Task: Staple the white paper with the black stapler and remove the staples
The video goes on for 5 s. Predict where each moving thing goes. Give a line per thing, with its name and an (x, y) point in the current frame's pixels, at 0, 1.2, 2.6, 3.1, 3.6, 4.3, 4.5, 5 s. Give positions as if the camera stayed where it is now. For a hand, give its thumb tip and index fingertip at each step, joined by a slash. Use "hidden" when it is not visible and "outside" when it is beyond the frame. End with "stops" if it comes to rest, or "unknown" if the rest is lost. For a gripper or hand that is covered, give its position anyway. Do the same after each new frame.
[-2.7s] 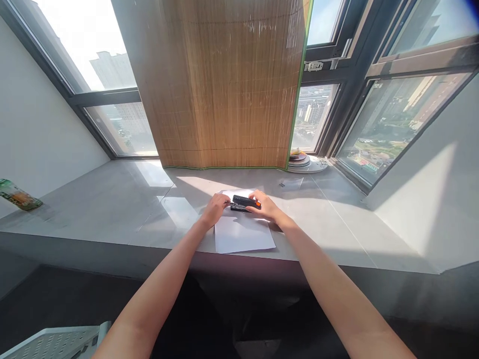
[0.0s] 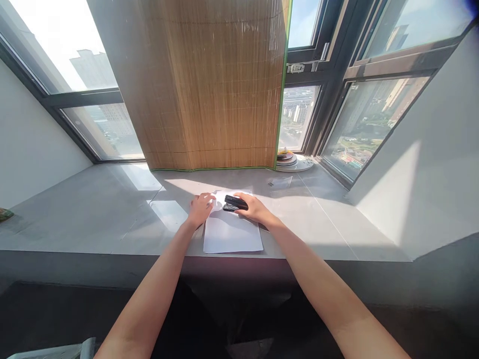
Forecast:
black stapler: (235, 203) (262, 191) (254, 197) (253, 196) (253, 196) (252, 197) (251, 196) (255, 193)
white paper: (232, 224) (227, 225) (223, 233) stops
left hand: (214, 203)/(216, 201) (211, 205)/(209, 193) (210, 205)/(211, 202) stops
right hand: (237, 212)/(232, 198) (263, 196)/(260, 188) (253, 191)/(250, 194) (252, 191)/(247, 195) (251, 191)/(248, 197) (251, 192)/(248, 199) (250, 193)/(250, 202) (251, 195)/(250, 192)

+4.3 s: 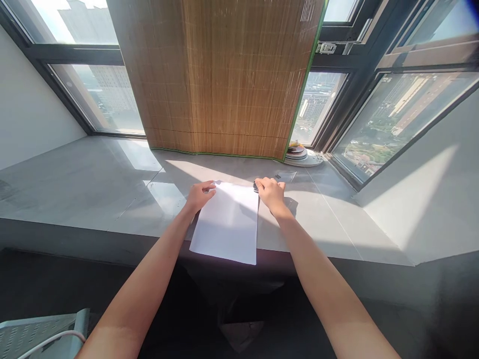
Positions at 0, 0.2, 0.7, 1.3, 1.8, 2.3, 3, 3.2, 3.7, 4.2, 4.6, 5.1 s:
black stapler: (257, 186) (257, 186) (261, 183) (272, 177) (243, 193) (251, 193) (288, 199) stops
white paper: (228, 221) (228, 221) (227, 221) (235, 217) (236, 217) (246, 216) (279, 218) stops
left hand: (215, 191)/(217, 188) (215, 191)/(217, 188) (214, 192)/(216, 189) (215, 193)/(217, 191) (215, 192)/(218, 189) (206, 190)/(209, 188) (208, 188)/(207, 183) (209, 188)/(207, 184) (209, 189)/(207, 186) (209, 189)/(207, 186) (209, 190)/(207, 186) (152, 201)/(148, 192)
right hand: (259, 181)/(254, 188) (257, 183)/(256, 192) (258, 185)/(257, 182) (267, 179)/(270, 182) (242, 197)/(241, 191) (256, 201)/(248, 190) (314, 194)/(311, 190) (317, 200)/(315, 196) (316, 200)/(314, 196) (317, 200)/(315, 196) (316, 200)/(314, 196) (284, 183)/(281, 176)

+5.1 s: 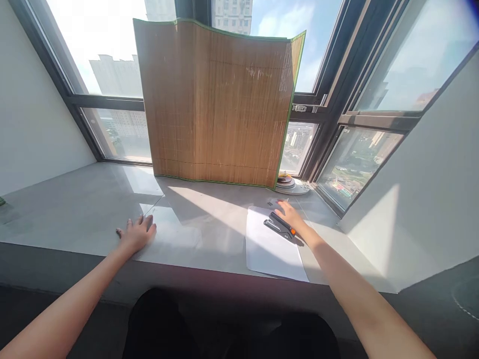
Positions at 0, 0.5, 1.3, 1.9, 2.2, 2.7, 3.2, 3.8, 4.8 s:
black stapler: (281, 225) (281, 225) (194, 217) stops
white paper: (272, 245) (243, 243) (183, 240) (180, 238) stops
right hand: (276, 210)/(274, 204) (244, 209)/(241, 203) (188, 208)/(186, 202) (197, 217)/(189, 218) (198, 217)/(188, 218) (220, 211)/(213, 207) (308, 213)/(315, 225) (299, 219)/(312, 231) (303, 216)/(316, 229)

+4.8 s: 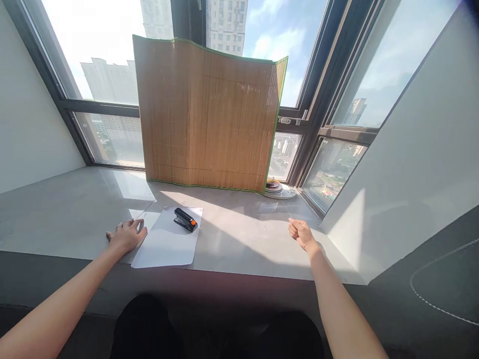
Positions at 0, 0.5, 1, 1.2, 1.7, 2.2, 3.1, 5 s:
black stapler: (185, 219) (185, 219) (215, 224) (222, 224) (228, 222) stops
white paper: (170, 239) (178, 239) (209, 243) (216, 243) (227, 246) stops
left hand: (145, 229)/(143, 223) (182, 235)/(181, 221) (211, 238)/(207, 221) (220, 238)/(215, 220) (228, 237)/(216, 218) (225, 237)/(216, 218) (206, 223)/(211, 219) unknown
right hand: (289, 218)/(301, 230) (289, 218)/(301, 229) (278, 227)/(290, 233) (268, 227)/(277, 231) (229, 224)/(225, 217) (233, 220)/(233, 218) (238, 219)/(235, 219) (233, 227)/(230, 221)

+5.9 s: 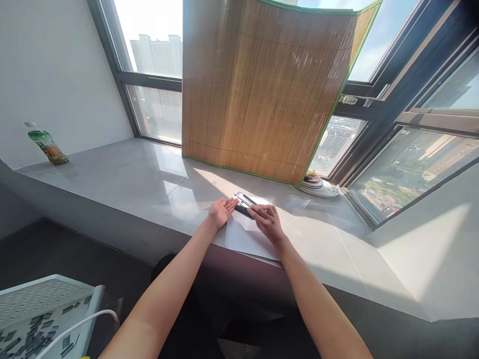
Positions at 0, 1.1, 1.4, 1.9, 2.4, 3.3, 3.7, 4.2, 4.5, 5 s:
black stapler: (247, 206) (259, 202) (258, 205) (261, 204) (261, 204) (261, 204) (261, 204) (261, 204) (260, 201) (257, 199)
small strip of staples: hidden hidden (243, 209) (248, 210) (250, 207) (298, 203) stops
small strip of staples: (217, 183) (217, 183) (217, 183) (217, 183) (217, 183) (217, 183) (216, 178) (218, 185) (233, 189) (239, 197)
left hand: (226, 198)/(233, 197) (232, 202)/(234, 200) (249, 208)/(248, 213) (253, 211)/(247, 219) (250, 207)/(246, 219) (223, 192)/(227, 201) (215, 187)/(219, 180) (215, 186)/(218, 188) (231, 188)/(232, 189) (245, 202)/(245, 202)
right hand: (257, 213)/(246, 211) (261, 207)/(261, 202) (257, 211)/(258, 207) (252, 214)/(249, 211) (256, 211)/(255, 211) (300, 202)/(297, 201) (294, 198)/(291, 200) (267, 200)/(268, 201) (256, 207)/(259, 203) (255, 210)/(253, 203)

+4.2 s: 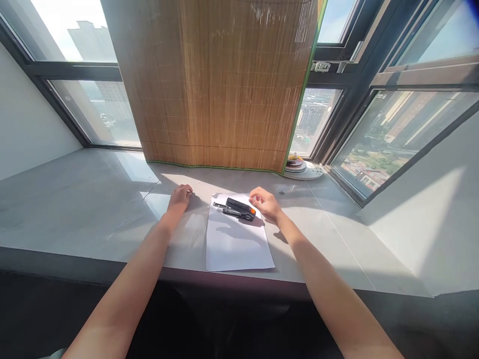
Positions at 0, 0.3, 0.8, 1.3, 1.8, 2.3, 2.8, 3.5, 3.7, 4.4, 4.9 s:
black stapler: (239, 209) (237, 207) (234, 204) (236, 205) (235, 206) (236, 206) (236, 206) (234, 204) (237, 201) (264, 192) (262, 195)
white paper: (238, 235) (238, 235) (238, 235) (238, 235) (238, 235) (238, 235) (238, 235) (238, 235) (238, 235) (229, 239) (225, 236)
small strip of staples: (192, 191) (207, 194) (215, 204) (217, 205) (218, 206) hidden hidden hidden hidden hidden hidden
left hand: (188, 194)/(193, 194) (206, 193)/(207, 193) (224, 207)/(224, 207) (224, 209)/(224, 206) (222, 210)/(221, 208) (216, 210)/(215, 207) (216, 208)/(215, 202) (227, 209)/(224, 205) (225, 204)/(222, 204) (217, 201)/(220, 201) (214, 195)/(217, 199)
right hand: (248, 200)/(250, 201) (238, 210)/(240, 204) (238, 214)/(234, 206) (238, 214)/(234, 205) (239, 214)/(234, 206) (239, 214)/(235, 206) (239, 214)/(234, 206) (236, 212)/(232, 204) (240, 207)/(237, 198) (266, 196)/(264, 188) (266, 198)/(260, 189)

